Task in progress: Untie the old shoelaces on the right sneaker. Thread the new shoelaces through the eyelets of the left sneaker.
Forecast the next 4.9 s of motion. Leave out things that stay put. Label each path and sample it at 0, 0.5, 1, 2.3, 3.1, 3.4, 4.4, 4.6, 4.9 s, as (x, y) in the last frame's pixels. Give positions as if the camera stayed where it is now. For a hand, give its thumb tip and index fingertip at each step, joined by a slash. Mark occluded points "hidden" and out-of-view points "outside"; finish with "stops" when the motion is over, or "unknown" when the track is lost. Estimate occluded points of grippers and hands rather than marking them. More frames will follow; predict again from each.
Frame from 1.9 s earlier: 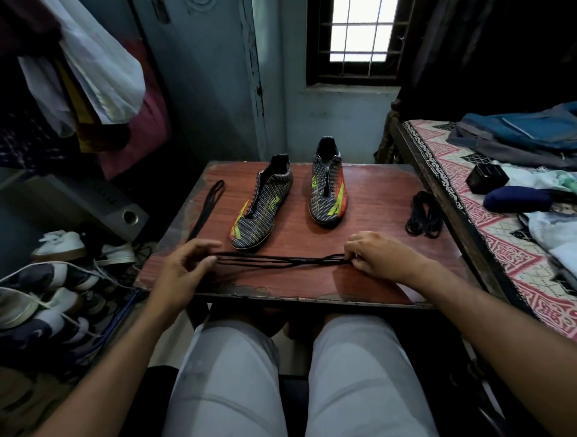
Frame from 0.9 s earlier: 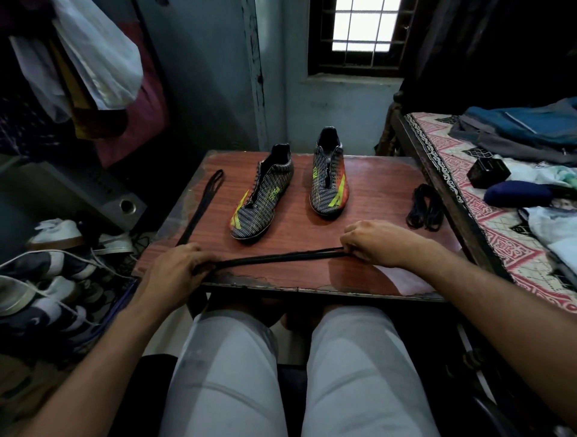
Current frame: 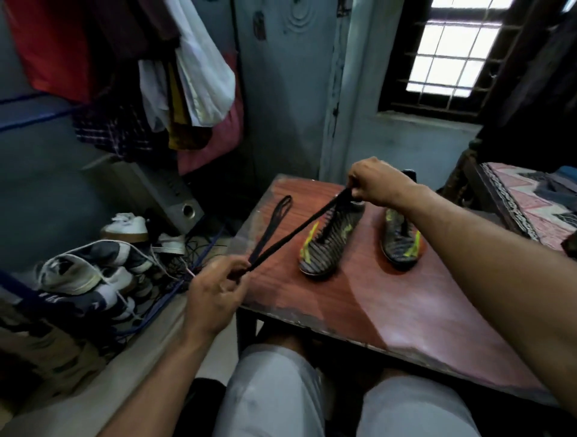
folded black shoelace: (299, 229) (257, 223) (252, 225) (354, 268) stops
striped sneaker with neon accents: (330, 236) (330, 236) (330, 236) (422, 243) outside stops
striped sneaker with neon accents: (401, 230) (401, 230) (401, 230) (445, 249) (497, 273) stops
black shoelace: (513, 275) (513, 275) (513, 275) (513, 275) (515, 268) (512, 268) (531, 268) (541, 262) (524, 275)
black shoelace: (529, 279) (529, 279) (529, 279) (529, 279) (535, 274) (533, 277) outside outside hidden
left hand: (247, 275)/(248, 267) (251, 280)/(253, 275) (254, 277)/(250, 277) (396, 294)/(391, 252) (512, 293)/(491, 287) (516, 282)/(508, 261) outside outside (551, 269)/(525, 258)
right hand: (357, 192)/(353, 188) (293, 199)/(294, 197) (285, 192)/(283, 191) (411, 303)/(422, 265) (536, 297)/(538, 300) (541, 286)/(544, 289) (544, 272)/(541, 264) (527, 281)/(516, 279) (548, 261)/(558, 283)

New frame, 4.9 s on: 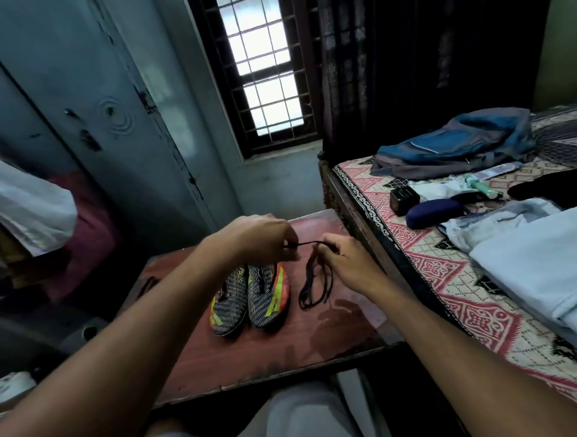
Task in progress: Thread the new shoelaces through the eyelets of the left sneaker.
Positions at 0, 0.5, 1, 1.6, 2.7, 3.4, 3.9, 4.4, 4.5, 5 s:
black shoelace: (312, 261) (312, 261) (317, 249) (320, 269) (296, 252) (276, 279) (307, 291) (300, 290) (297, 292) (291, 300)
left hand: (302, 254)/(293, 252) (314, 225)/(296, 225) (269, 202)/(264, 200) (315, 218)/(324, 231) (263, 203)/(270, 215) (229, 221)/(230, 231) (313, 266)/(307, 256) (291, 266)/(294, 267) (291, 265)/(293, 268) (287, 269)/(289, 271)
right hand: (315, 244)/(320, 259) (319, 234)/(310, 242) (331, 244)/(336, 256) (326, 223)/(320, 230) (321, 253)/(324, 264) (320, 262)/(317, 273) (313, 262)/(313, 254) (300, 260)/(297, 255) (301, 257)/(297, 249) (307, 250)/(305, 241)

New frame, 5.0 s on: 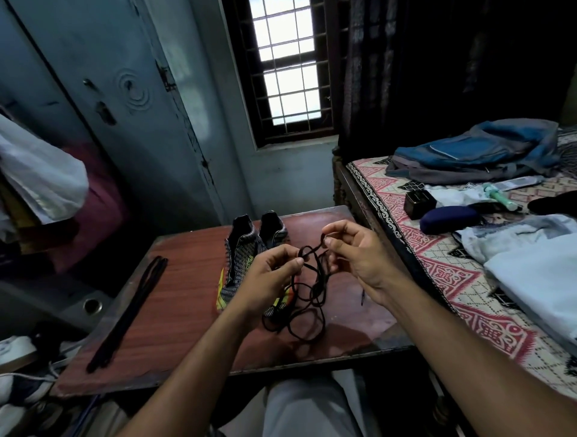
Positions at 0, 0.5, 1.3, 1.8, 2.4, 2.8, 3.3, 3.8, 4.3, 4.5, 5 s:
striped sneaker with neon accents: (238, 261) (238, 261) (238, 261) (238, 261) (238, 261) (238, 261) (238, 261) (238, 261) (213, 265) (202, 260) (195, 264)
black shoelace: (304, 293) (294, 295) (261, 317) (258, 316) (257, 306) (264, 310) (276, 304) (259, 315) (238, 272) (198, 222) (239, 289)
black shoelace: hidden (324, 269) (338, 266) stops
left hand: (302, 261)/(304, 264) (273, 257)/(275, 263) (219, 325)/(215, 299) (218, 307)/(219, 309) (225, 285)/(224, 277) (214, 298)/(205, 289) (259, 307)/(252, 304) (247, 290)/(249, 283) (229, 302)/(224, 279) (231, 288)/(220, 263) (209, 291)/(205, 275)
right hand: (324, 244)/(323, 235) (324, 243)/(323, 238) (278, 310)/(274, 309) (274, 312)/(268, 314) (274, 311)/(267, 317) (301, 287)/(293, 288) (296, 285)/(294, 287) (255, 296)/(254, 297) (210, 226)/(209, 226) (162, 169)/(160, 170) (211, 262)/(209, 263)

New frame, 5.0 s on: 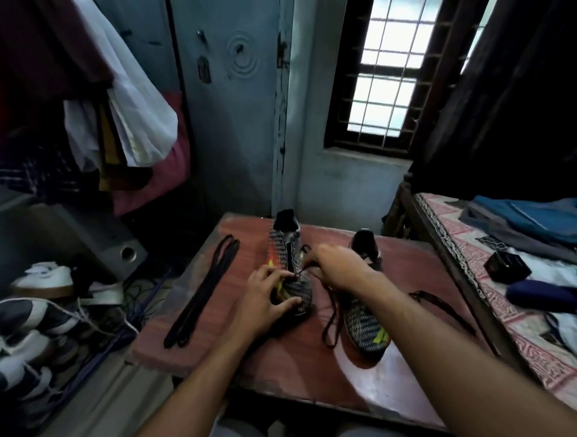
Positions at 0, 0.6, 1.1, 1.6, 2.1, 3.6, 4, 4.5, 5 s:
black shoelace: (331, 306) (332, 311) (333, 315) (331, 317) (329, 319) (323, 298) (318, 290) (311, 290) (325, 308)
left hand: (301, 298)/(292, 277) (309, 296)/(296, 270) (307, 298)/(295, 274) (307, 298)/(294, 273) (305, 298)/(300, 272) (285, 268)/(286, 272) (284, 270)/(288, 272) (276, 269)/(287, 264) (290, 283)/(296, 266)
right hand: (307, 268)/(301, 266) (314, 275)/(309, 271) (307, 276)/(303, 271) (307, 273)/(303, 271) (310, 276)/(307, 270) (300, 280)/(295, 273) (300, 280)/(300, 279) (291, 284)/(293, 280) (308, 267)/(305, 263)

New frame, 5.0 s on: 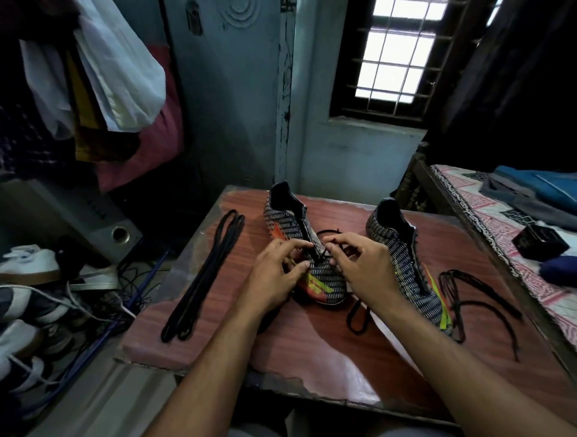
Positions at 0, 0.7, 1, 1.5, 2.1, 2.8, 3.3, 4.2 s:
black shoelace: (352, 293) (357, 299) (359, 298) (359, 297) (361, 299) (353, 261) (348, 265) (348, 252)
left hand: (308, 264)/(314, 244) (308, 267)/(307, 257) (308, 266)/(303, 256) (305, 267)/(298, 254) (305, 274)/(307, 267) (304, 257)/(305, 251) (313, 261)/(314, 254) (317, 267)/(320, 244)
right hand: (329, 245)/(326, 241) (318, 254)/(313, 256) (321, 256)/(312, 258) (315, 261)/(311, 260) (313, 262)/(311, 262) (329, 259)/(316, 242) (319, 263)/(316, 254) (321, 256)/(322, 254)

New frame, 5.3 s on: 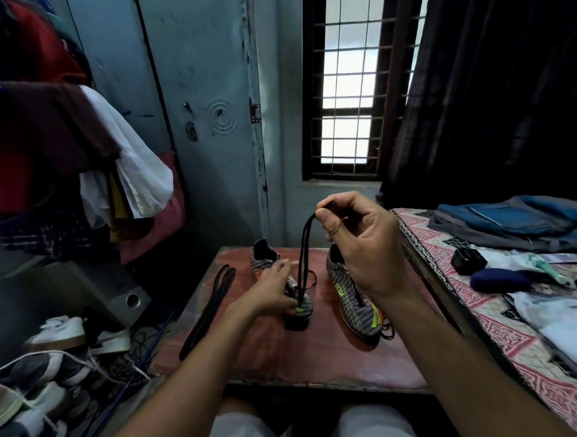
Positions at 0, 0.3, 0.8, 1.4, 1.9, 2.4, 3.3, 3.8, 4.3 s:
striped sneaker with neon accents: (279, 281) (283, 273) (283, 273) (283, 273) (283, 273) (283, 273) (301, 306) (292, 304) (291, 302)
black shoelace: (305, 254) (320, 280) (334, 300) (346, 309) (361, 320) (388, 326) (326, 364) (358, 296) (336, 312)
left hand: (297, 302)/(297, 260) (323, 286)/(334, 264) (349, 303)/(352, 291) (363, 317)/(369, 308) (369, 340)/(377, 337) (376, 319)/(365, 338) (325, 298)/(317, 301) (320, 321)/(312, 306) (319, 323)/(312, 301)
right hand: (317, 212)/(318, 209) (343, 254)/(347, 250) (350, 306)/(358, 300) (370, 320)/(378, 303) (369, 347)/(353, 349) (396, 334)/(381, 364) (326, 365)/(320, 398) (388, 259)/(385, 280) (367, 286)/(366, 290)

